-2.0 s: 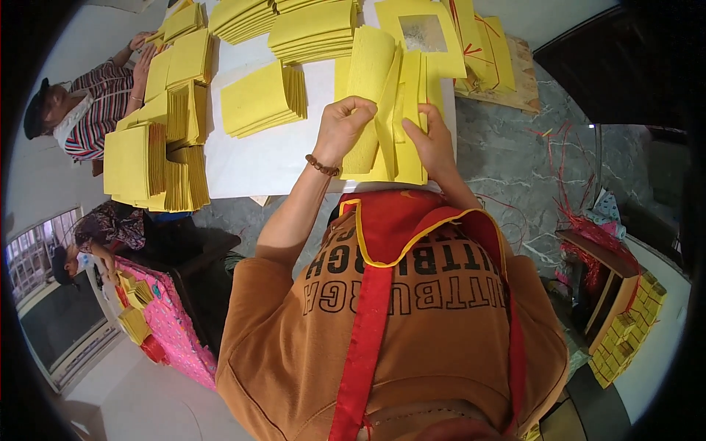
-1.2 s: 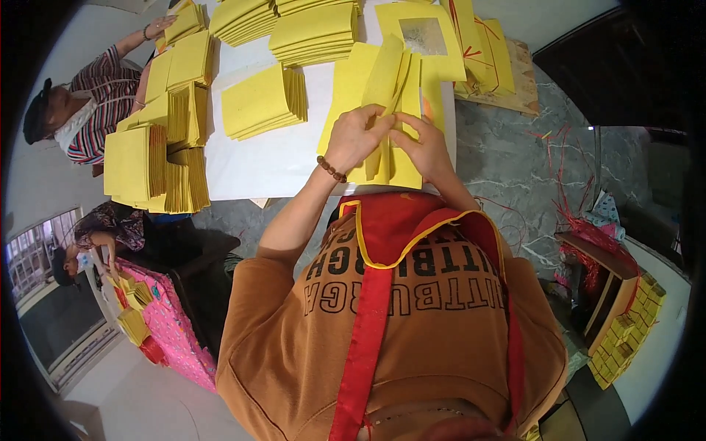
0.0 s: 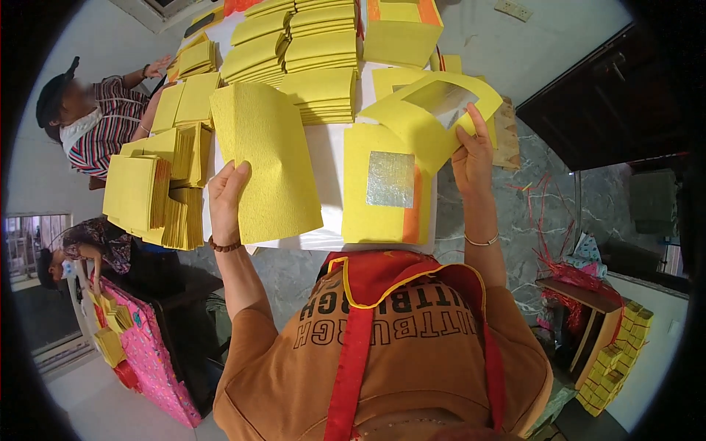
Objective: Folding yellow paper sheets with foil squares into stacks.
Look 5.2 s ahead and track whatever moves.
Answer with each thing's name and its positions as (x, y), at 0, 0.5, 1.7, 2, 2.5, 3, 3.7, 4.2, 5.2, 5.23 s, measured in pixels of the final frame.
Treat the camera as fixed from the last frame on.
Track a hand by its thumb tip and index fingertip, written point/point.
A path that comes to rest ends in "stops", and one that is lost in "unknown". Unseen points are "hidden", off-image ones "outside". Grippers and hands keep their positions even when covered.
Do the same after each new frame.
bunch of yellow foil paper sheets: (267, 161) (277, 158) (286, 140) (299, 137) (362, 133) (363, 140) (358, 146) (345, 147) (385, 161) (401, 165)
yellow sheet with silver foil square: (436, 106) (433, 81) (402, 95) (412, 111) stops
left hand: (243, 165)/(252, 170) (251, 165)/(261, 163) (272, 144)/(279, 153) (293, 144)/(297, 154) (393, 176)/(376, 164) (392, 183)/(379, 161) (357, 172)/(353, 173) (341, 169)/(338, 169) (365, 205)/(392, 191) (373, 215)/(399, 202)
right hand: (460, 128)/(466, 105) (438, 94)/(443, 80) (417, 105)/(418, 105) (427, 106)/(421, 101) (403, 152)/(377, 141) (417, 150)/(376, 142) (395, 170)/(386, 157) (400, 182)/(410, 152) (380, 184)/(377, 169) (385, 183)/(380, 169)

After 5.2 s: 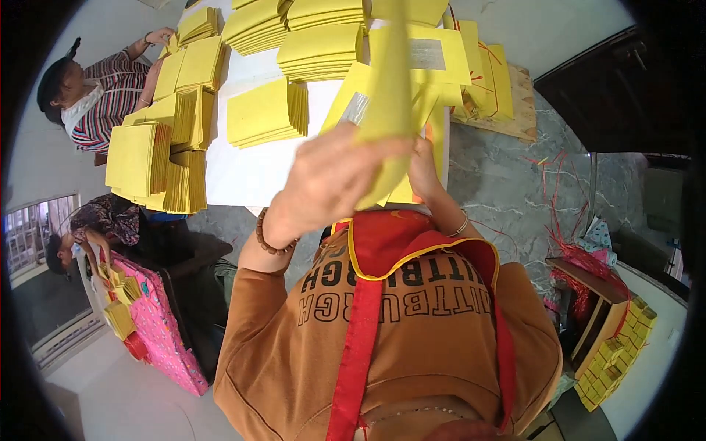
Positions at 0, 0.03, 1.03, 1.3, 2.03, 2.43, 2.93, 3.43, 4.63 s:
bunch of yellow foil paper sheets: (388, 105) (406, 111) (442, 111) (468, 157) (417, 126) (407, 129) (373, 136) (377, 129) (381, 118)
left hand: (366, 154)/(396, 138) (375, 165)/(404, 150) (383, 173)/(402, 151) (420, 204)/(429, 191) (397, 181)/(411, 156) (392, 171)/(400, 145) (360, 158)/(356, 125) (389, 143)/(396, 115) (356, 123)/(395, 73)
right hand: (389, 140)/(386, 125) (394, 139)/(389, 125) (433, 117)/(399, 109) (431, 123)/(403, 114) (434, 124)/(408, 114) (437, 120)/(408, 106) (422, 124)/(404, 110) (424, 121)/(410, 110) (463, 127)/(467, 89)

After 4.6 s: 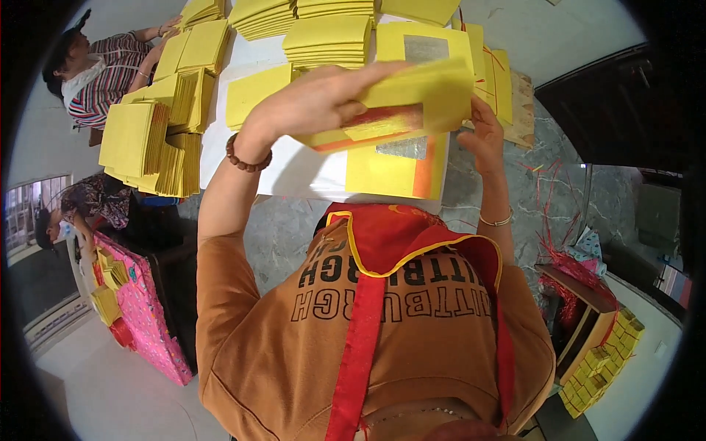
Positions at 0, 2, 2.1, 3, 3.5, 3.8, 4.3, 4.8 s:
bunch of yellow foil paper sheets: (386, 108) (389, 102) (384, 94) (409, 146) (407, 143) (406, 130) (401, 128) (401, 126)
left hand: (360, 111)/(404, 64) (344, 114)/(344, 99) (338, 107)/(338, 92) (376, 169)/(389, 152) (377, 159)/(375, 156) (377, 137)/(366, 137) (368, 133)/(353, 107) (367, 123)/(356, 94)
right hand: (467, 124)/(473, 88) (454, 125)/(461, 105) (458, 120)/(468, 100) (454, 141)/(450, 127) (430, 165)/(430, 155) (431, 148)/(444, 124) (429, 142)/(432, 126) (429, 141)/(433, 125)

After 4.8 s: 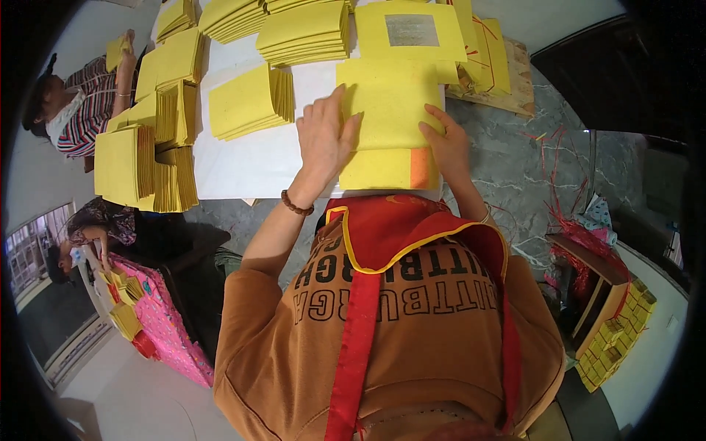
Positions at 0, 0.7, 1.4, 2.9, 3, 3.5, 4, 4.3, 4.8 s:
bunch of yellow foil paper sheets: (390, 116) (395, 116) (394, 117) (248, 106) (246, 105) (241, 103) stops
bunch of yellow foil paper sheets: (388, 169) (388, 169) (388, 169) (388, 169) (388, 169) (388, 169) (384, 121) stops
left hand: (355, 117)/(339, 87) (408, 136)/(410, 103) (409, 155)/(408, 119) (243, 124)/(262, 100) (246, 135)/(262, 104) (272, 128)/(283, 91) (343, 112)/(338, 94) (335, 112)/(338, 96) (386, 171)/(383, 129)
right hand: (423, 126)/(426, 108) (416, 139)/(441, 121) (437, 137)/(425, 133) (455, 138)/(437, 131) (456, 133)/(437, 122) (460, 124)/(439, 109) (437, 119)/(435, 100) (456, 117)/(435, 101) (460, 131)/(440, 113)

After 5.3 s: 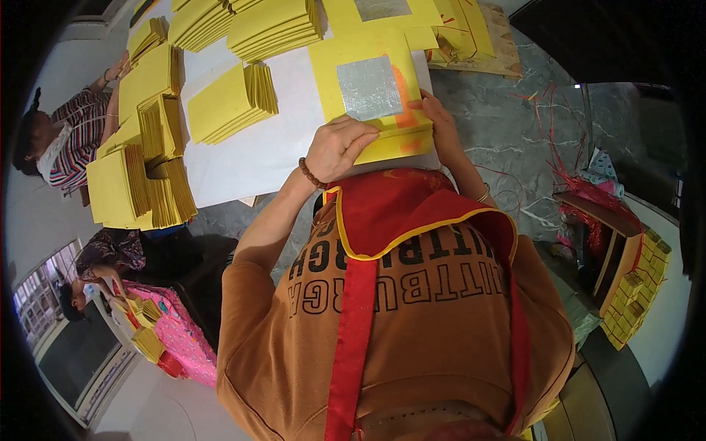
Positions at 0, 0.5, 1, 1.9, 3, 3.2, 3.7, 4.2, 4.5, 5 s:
left hand: (376, 141)/(373, 135) (366, 132)/(367, 130) (362, 122)/(363, 125) (362, 131)/(364, 133) (374, 165)/(395, 133) (377, 156)/(388, 132) (360, 131)/(363, 129) (367, 139)/(368, 135) stops
right hand: (427, 101)/(410, 106) (426, 101)/(410, 103) (433, 106)/(412, 99) (414, 124)/(410, 99) (415, 112)/(409, 100) (416, 110)/(408, 101) (434, 104)/(427, 94) (422, 113)/(417, 97) (423, 113)/(418, 98) (435, 115)/(429, 103)

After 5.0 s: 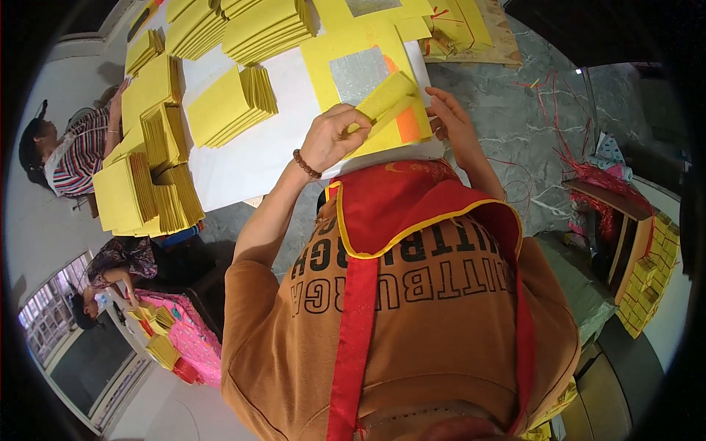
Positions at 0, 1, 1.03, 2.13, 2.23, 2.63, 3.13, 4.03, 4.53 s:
bunch of yellow foil paper sheets: (363, 84) (363, 82) (363, 83) (374, 113) (377, 121) (378, 111) (383, 119) (378, 84) (381, 90)
left hand: (365, 130)/(365, 126) (374, 160)/(374, 133) (372, 159)/(372, 131) (336, 144)/(343, 128) (341, 156)/(346, 139) (344, 134)/(344, 125) (345, 140)/(346, 135) (322, 92)/(282, 40) (326, 88)/(308, 55)
right hand: (432, 102)/(425, 91) (396, 109)/(396, 74) (397, 109)/(394, 79) (415, 126)/(410, 115) (414, 137)/(413, 131) (406, 139)/(406, 120) (421, 127)/(423, 102) (435, 116)/(432, 93) (434, 116)/(432, 95)

